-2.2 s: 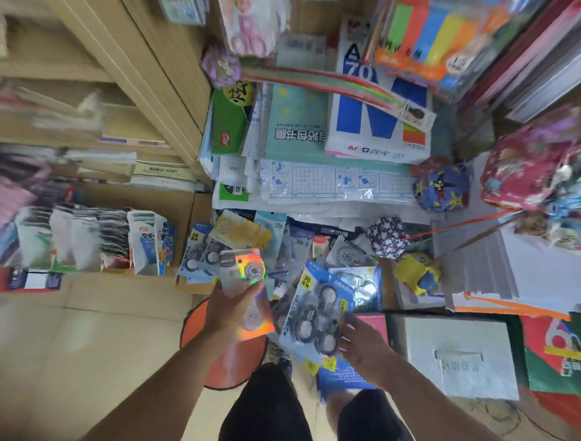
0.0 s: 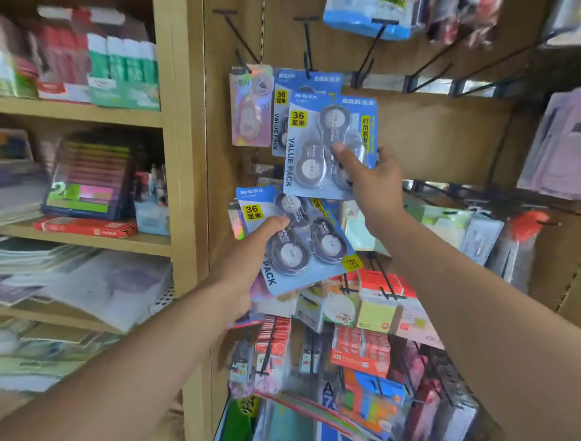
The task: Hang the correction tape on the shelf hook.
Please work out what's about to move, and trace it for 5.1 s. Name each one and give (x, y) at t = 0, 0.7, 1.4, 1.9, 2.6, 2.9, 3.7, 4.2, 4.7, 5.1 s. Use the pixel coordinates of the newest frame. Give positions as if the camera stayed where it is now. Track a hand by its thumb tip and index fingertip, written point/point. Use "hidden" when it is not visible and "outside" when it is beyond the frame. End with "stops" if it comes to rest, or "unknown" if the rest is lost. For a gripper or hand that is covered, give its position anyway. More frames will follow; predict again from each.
blue correction tape value pack: (331, 145) (305, 95) (305, 109) (308, 110) (303, 106) (303, 106) (303, 106) hidden hidden hidden
blue correction tape value pack: (298, 238) (236, 180) (220, 154) (264, 184) (280, 188) (297, 188) (316, 159) (310, 115) (308, 112) (305, 105)
pink holographic correction tape pack: (238, 221) hidden hidden hidden hidden (242, 188) (298, 205) (277, 212) (259, 204) (249, 194)
left hand: (290, 224)/(285, 230) (231, 168)/(219, 161) (223, 150)/(189, 139) (254, 174)/(245, 163) (268, 177)/(264, 180) (286, 163)/(289, 185) (287, 189)/(303, 200) (275, 187)/(280, 200) (253, 185)/(257, 191) (240, 173)/(236, 172)
right hand: (336, 147)/(349, 148) (309, 88)/(319, 94) (309, 102)/(319, 111) (302, 107)/(316, 125) (302, 139)/(311, 159) (311, 154)/(311, 169) (342, 158)/(339, 164) (334, 128)/(341, 116) (328, 115)/(339, 109) (324, 109)/(335, 100)

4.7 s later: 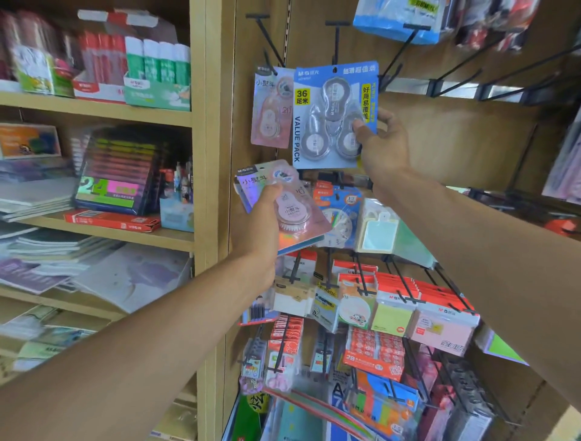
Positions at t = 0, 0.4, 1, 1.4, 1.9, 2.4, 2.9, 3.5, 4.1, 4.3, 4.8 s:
pink holographic correction tape pack: (286, 205) (271, 193) (276, 184) (276, 174) (274, 170) (268, 179) (292, 191) (328, 191) (315, 145) (289, 119) (262, 94)
green holographic correction tape pack: hidden hidden hidden hidden hidden hidden hidden (278, 170) (268, 198) (255, 178) (235, 164)
left hand: (282, 185)/(284, 192) (271, 174)/(265, 173) (281, 167)/(278, 169) (282, 155)/(277, 158) (285, 154)/(280, 159) (287, 164)/(285, 170) (297, 172)/(292, 175) (302, 168)/(298, 170) (254, 174)/(258, 182) (241, 156)/(243, 162) (221, 147)/(222, 146)
right hand: (356, 119)/(366, 113) (352, 113)/(362, 104) (355, 110)/(365, 106) (354, 107)/(363, 102) (353, 118)/(360, 113) (348, 116)/(357, 116) (326, 129)/(336, 122) (327, 185)/(326, 187) (322, 153)/(336, 127) (298, 126)/(316, 100) (274, 92)/(289, 74)

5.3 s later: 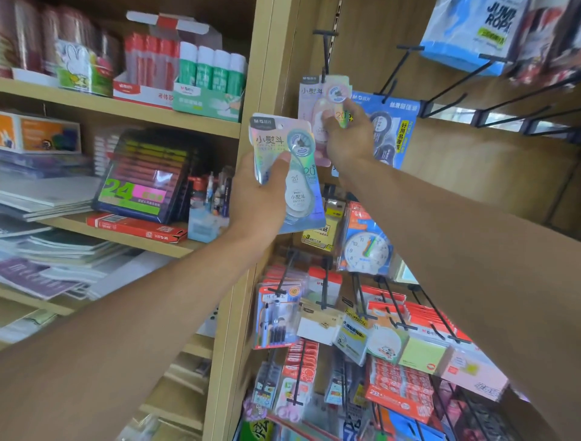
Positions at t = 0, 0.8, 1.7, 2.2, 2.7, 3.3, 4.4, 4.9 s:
pink holographic correction tape pack: (325, 111) (320, 125) (357, 118) (357, 118) (357, 118) (357, 118) hidden hidden
green holographic correction tape pack: (290, 175) (280, 199) (385, 226) (402, 170) (357, 116) (331, 108) stops
green holographic correction tape pack: hidden hidden (292, 160) (293, 206) (281, 195) (260, 192) (282, 190) (311, 176)
left hand: (281, 156)/(280, 154) (272, 173)/(275, 173) (300, 172)/(304, 177) (325, 205)/(291, 195) (297, 168)/(293, 191) (255, 161)/(289, 184) (274, 164)/(296, 175) (300, 158)/(311, 159)
right hand: (323, 112)/(343, 102) (323, 150)/(327, 137) (334, 205)/(331, 200) (355, 166)/(375, 149) (336, 113)/(359, 102) (331, 110)/(350, 102) (322, 151)/(331, 142) (330, 177)/(328, 188)

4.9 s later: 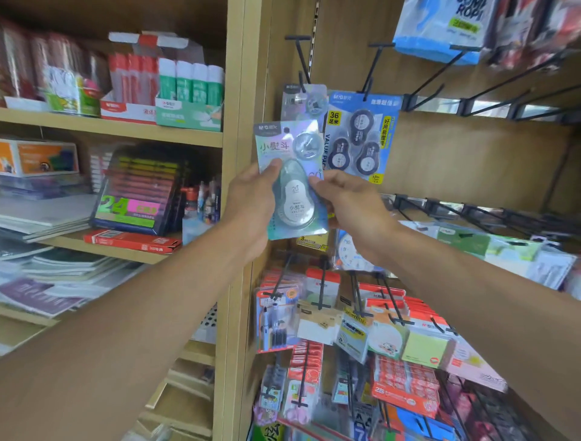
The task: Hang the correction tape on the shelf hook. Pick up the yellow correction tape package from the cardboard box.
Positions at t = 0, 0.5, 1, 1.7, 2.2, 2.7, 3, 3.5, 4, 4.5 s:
green holographic correction tape pack: (291, 180) (296, 132) (302, 115) (301, 123) (301, 125) hidden hidden hidden hidden hidden
left hand: (279, 163)/(291, 163) (291, 153)/(279, 137) (293, 130)/(281, 111) (288, 161)/(283, 131) (287, 181)/(288, 150) (303, 238)/(309, 216) (324, 394)/(330, 379) outside outside outside
right hand: (311, 179)/(309, 190) (319, 128)/(323, 124) (324, 112)/(325, 95) (297, 138)/(317, 110) (298, 152)/(308, 128) (322, 232)/(308, 220) (344, 398)/(331, 378) outside outside outside

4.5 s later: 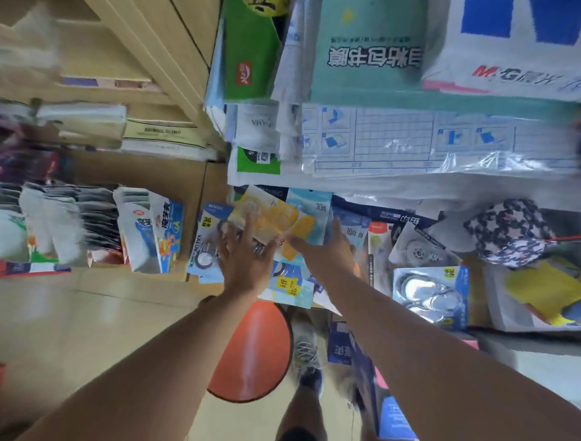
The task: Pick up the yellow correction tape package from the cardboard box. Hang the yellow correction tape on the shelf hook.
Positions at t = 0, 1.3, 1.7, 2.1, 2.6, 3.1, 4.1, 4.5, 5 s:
yellow correction tape pack: (271, 219) (307, 241) (337, 250) (336, 256) (357, 297) hidden hidden hidden hidden
light blue correction tape pack: (309, 218) (336, 222) (365, 236) (366, 240) (391, 259) (483, 253) hidden hidden hidden
purple correction tape pack: (352, 235) (342, 296) (342, 303) hidden hidden hidden hidden hidden hidden
bunch of blue correction tape value packs: (259, 247) (270, 250) (274, 244) (279, 246) (258, 277) (407, 207) hidden hidden hidden
left hand: (280, 235)/(248, 211) (294, 252)/(265, 242) (283, 243)/(246, 245) (288, 251)/(270, 246) (269, 294)/(244, 268) (490, 298)/(403, 259) unknown
right hand: (286, 233)/(335, 214) (305, 246)/(319, 234) (331, 256)/(342, 249) (326, 264)/(340, 252) (349, 318)/(349, 290) unknown

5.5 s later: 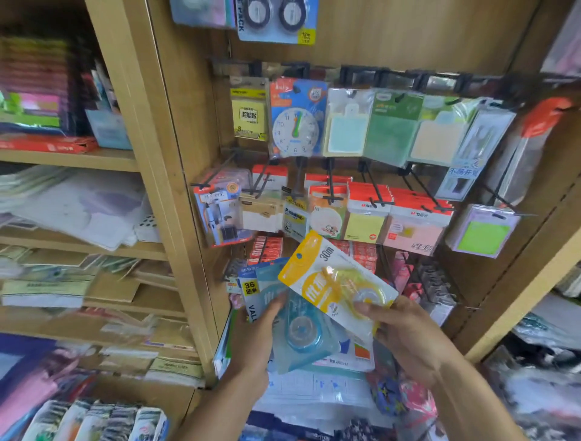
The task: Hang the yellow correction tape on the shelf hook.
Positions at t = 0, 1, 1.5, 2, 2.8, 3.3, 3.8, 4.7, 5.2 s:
yellow correction tape pack: (338, 286) outside outside outside outside outside outside stops
light blue correction tape pack: (300, 323) (343, 143) (336, 92) (330, 109) (327, 83) (322, 72) (345, 109) (440, 114) outside
purple correction tape pack: hidden hidden hidden hidden hidden hidden hidden (391, 168) (327, 103)
bunch of blue correction tape value packs: (252, 298) (279, 131) (318, 154) (318, 170) (314, 156) (237, 60) (263, 91) (314, 154) (250, 74)
left hand: (289, 291)/(274, 291) (341, 106)/(333, 138) (318, 64)/(325, 83) (306, 75)/(307, 102) (311, 42)/(311, 75) (300, 26)/(308, 68) (311, 80)/(319, 102) (398, 123)/(336, 152) (321, 71)/(279, 74)
right hand: (356, 309)/(348, 291) (382, 29)/(403, 8) outside outside outside outside outside (441, 116)/(452, 87) outside

